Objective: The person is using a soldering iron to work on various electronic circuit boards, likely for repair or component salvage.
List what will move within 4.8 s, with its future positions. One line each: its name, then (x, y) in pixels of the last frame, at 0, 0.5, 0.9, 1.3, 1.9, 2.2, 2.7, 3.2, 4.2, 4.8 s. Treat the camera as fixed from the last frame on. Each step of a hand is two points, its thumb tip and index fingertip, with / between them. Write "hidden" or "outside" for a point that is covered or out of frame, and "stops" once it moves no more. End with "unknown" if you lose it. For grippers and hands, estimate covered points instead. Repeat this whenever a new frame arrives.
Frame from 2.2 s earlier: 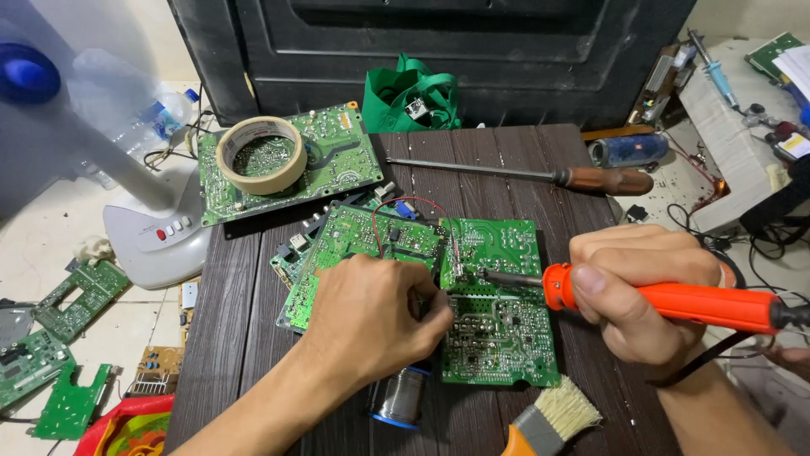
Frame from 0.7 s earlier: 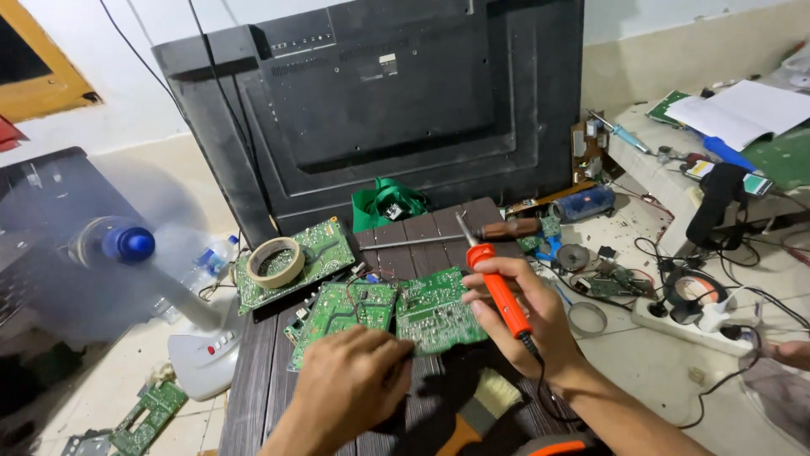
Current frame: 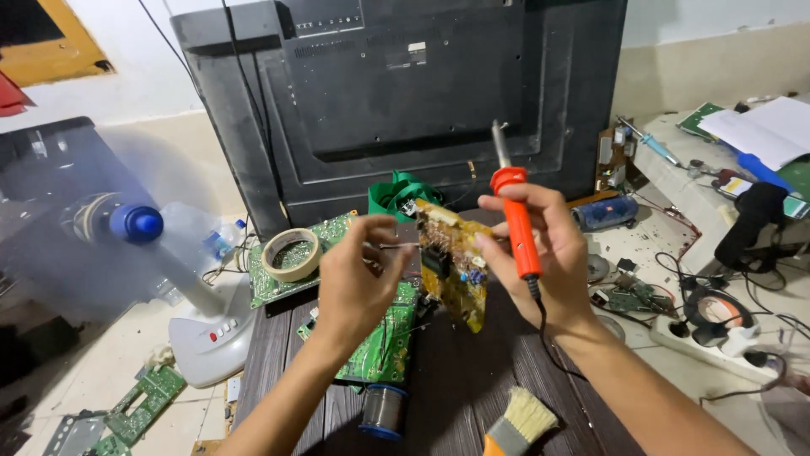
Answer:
orange soldering iron: (516, 218) (548, 220) (549, 226) (543, 240) (516, 263) (491, 285) (517, 314) (507, 324) (499, 328) (510, 325)
yellow circuit board with green underside: (452, 263) (478, 259) (480, 260) (475, 264) (451, 275) (413, 289) (394, 294) stops
left hand: (408, 252)/(394, 224) (439, 290)/(443, 277) (448, 293)/(452, 281) (451, 294)/(450, 285) (449, 304)/(452, 300) (409, 317)/(406, 328) (376, 309)/(381, 306) (372, 314)/(375, 310) (372, 313)/(362, 317) (373, 313)/(366, 318)
right hand: (476, 238)/(506, 190) (504, 227)/(539, 193) (509, 236)/(541, 205) (502, 249)/(537, 216) (471, 292)/(507, 245) (469, 307)/(479, 276) (500, 297)/(498, 333) (487, 309)/(487, 342) (483, 317)/(479, 346) (492, 311)/(489, 342)

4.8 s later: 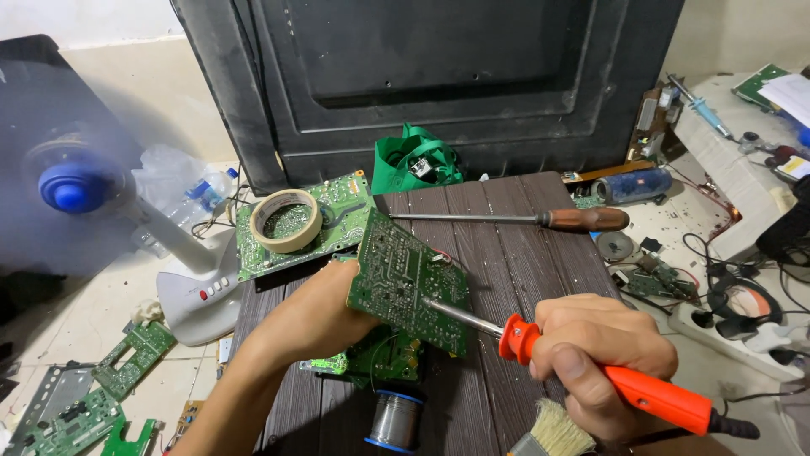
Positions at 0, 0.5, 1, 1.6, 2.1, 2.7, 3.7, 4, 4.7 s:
orange soldering iron: (582, 365) (574, 367) (574, 368) (572, 335) (592, 314) (621, 295) (687, 237) (630, 242) (546, 282)
yellow circuit board with green underside: (409, 281) (410, 283) (410, 285) (409, 285) (410, 285) (419, 297) (550, 286) (538, 299) (501, 312)
small blue capacitor: hidden hidden hidden hidden hidden hidden (454, 280) (444, 278) (472, 301)
left hand: (383, 305)/(374, 311) (389, 313)/(392, 313) (386, 310)/(381, 312) (384, 309)/(380, 310) (385, 330)/(387, 316) (322, 298)/(328, 312) (449, 284)/(443, 278) (437, 287)/(438, 283) (470, 308)/(468, 308)
right hand: (563, 348)/(545, 377) (554, 359)/(538, 385) (554, 356)/(537, 389) (557, 307)/(548, 357) (596, 286)/(562, 323) (615, 277)/(571, 277) (642, 212)/(650, 205) (598, 227)/(594, 216) (488, 310)/(524, 281)

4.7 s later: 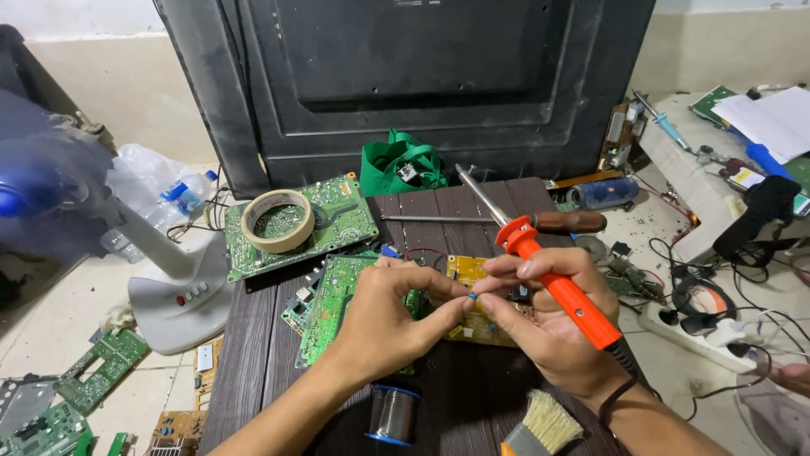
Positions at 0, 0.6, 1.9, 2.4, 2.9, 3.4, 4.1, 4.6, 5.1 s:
orange soldering iron: (547, 272) (551, 266) (587, 335) (578, 335) stops
small blue capacitor: (472, 295) (393, 239) (423, 259) (444, 273) (437, 264) (466, 289) (496, 322) (508, 330) (509, 329)
orange-handled pliers: hidden hidden hidden hidden hidden (642, 400) (587, 378) (575, 391) (579, 397)
left hand: (470, 302)/(468, 302) (390, 245)/(380, 257) (420, 267)/(425, 257) (434, 279)/(441, 275) (434, 263)/(437, 249) (460, 289)/(463, 282) (495, 328)/(493, 312) (503, 336)/(498, 324) (505, 339)/(498, 327)
right hand: (487, 304)/(522, 275) (498, 281)/(519, 263) (579, 355)/(571, 348) (579, 351)/(594, 354) (758, 425)/(750, 415) (789, 399)/(768, 371) (588, 410)/(575, 382) (580, 426)/(564, 389) (574, 428)/(568, 417)

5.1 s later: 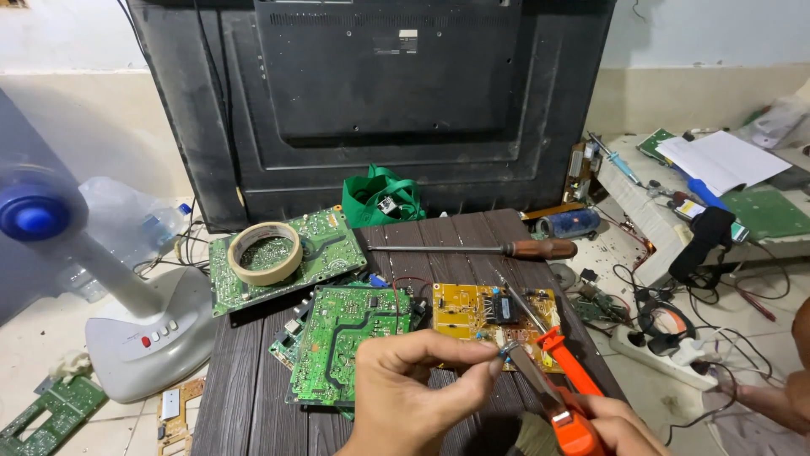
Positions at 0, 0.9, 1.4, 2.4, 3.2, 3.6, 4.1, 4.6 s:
orange-handled pliers: (567, 421) (565, 419) (567, 413) (569, 420) (591, 416) (580, 425) (576, 425) (584, 426)
left hand: (499, 363)/(493, 351) (493, 359)/(491, 348) (497, 358)/(502, 349) (502, 367)/(498, 357) (506, 373)/(498, 359) (510, 375)/(504, 362) (511, 373)/(506, 359) (507, 373)/(502, 368)
right hand: (565, 452)/(558, 441) (573, 452)/(547, 430) (574, 439)/(553, 422) (584, 444)/(546, 427) (599, 434)/(566, 404) (595, 443)/(567, 444) outside/(566, 439) (602, 424)/(563, 405)

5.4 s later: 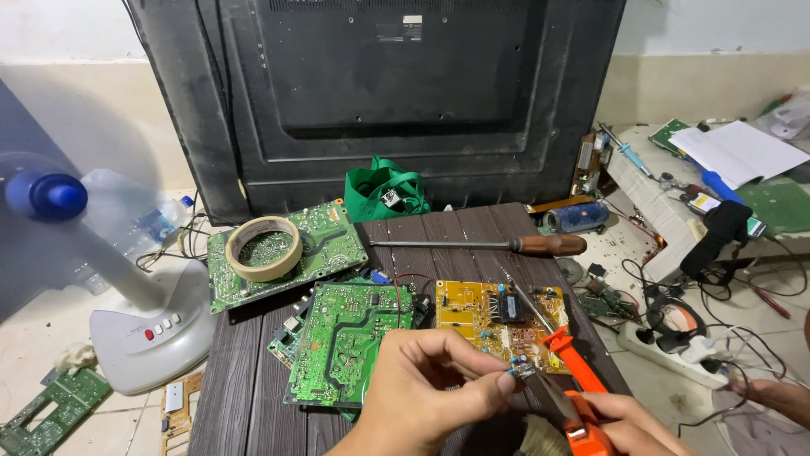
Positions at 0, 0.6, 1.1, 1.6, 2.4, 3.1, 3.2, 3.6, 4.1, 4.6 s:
small blue capacitor: (511, 372) (509, 367) (504, 364) (463, 320) (404, 279) hidden hidden hidden hidden hidden
orange-handled pliers: (578, 428) (571, 424) (569, 422) (544, 442) hidden hidden hidden hidden hidden hidden
left hand: (515, 382)/(501, 378) (506, 380)/(502, 368) (502, 373)/(497, 366) (461, 322)/(454, 327) (403, 285)/(409, 273) (399, 278)/(403, 270) (400, 278)/(405, 270) (405, 285)/(410, 277) (418, 287)/(430, 272) (373, 268)/(378, 254)
right hand: outside/(564, 435) outside/(560, 432) (594, 433)/(563, 408) (578, 451)/(559, 442) unknown

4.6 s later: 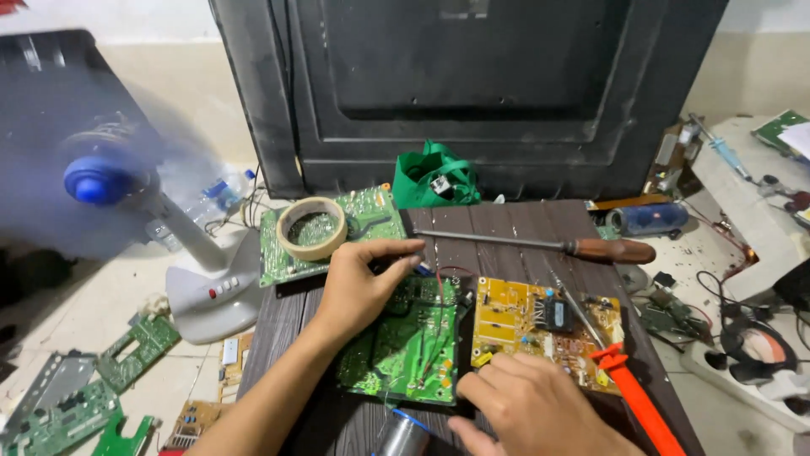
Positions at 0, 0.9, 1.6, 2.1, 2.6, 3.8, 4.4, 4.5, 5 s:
orange soldering iron: (623, 377) (645, 349) (617, 237) (619, 275) (588, 300) (564, 312) (562, 313) (569, 312) (559, 310)
left hand: (417, 261)/(424, 247) (429, 273)/(435, 259) (454, 290)/(455, 277) stops
right hand: (458, 423)/(475, 402) (651, 379)/(647, 374) (592, 237)/(608, 215) (608, 272)/(599, 264) (575, 280)/(560, 300) (545, 296)/(535, 308) (542, 295)/(533, 311) (547, 295)/(537, 309) (538, 293)/(530, 310)

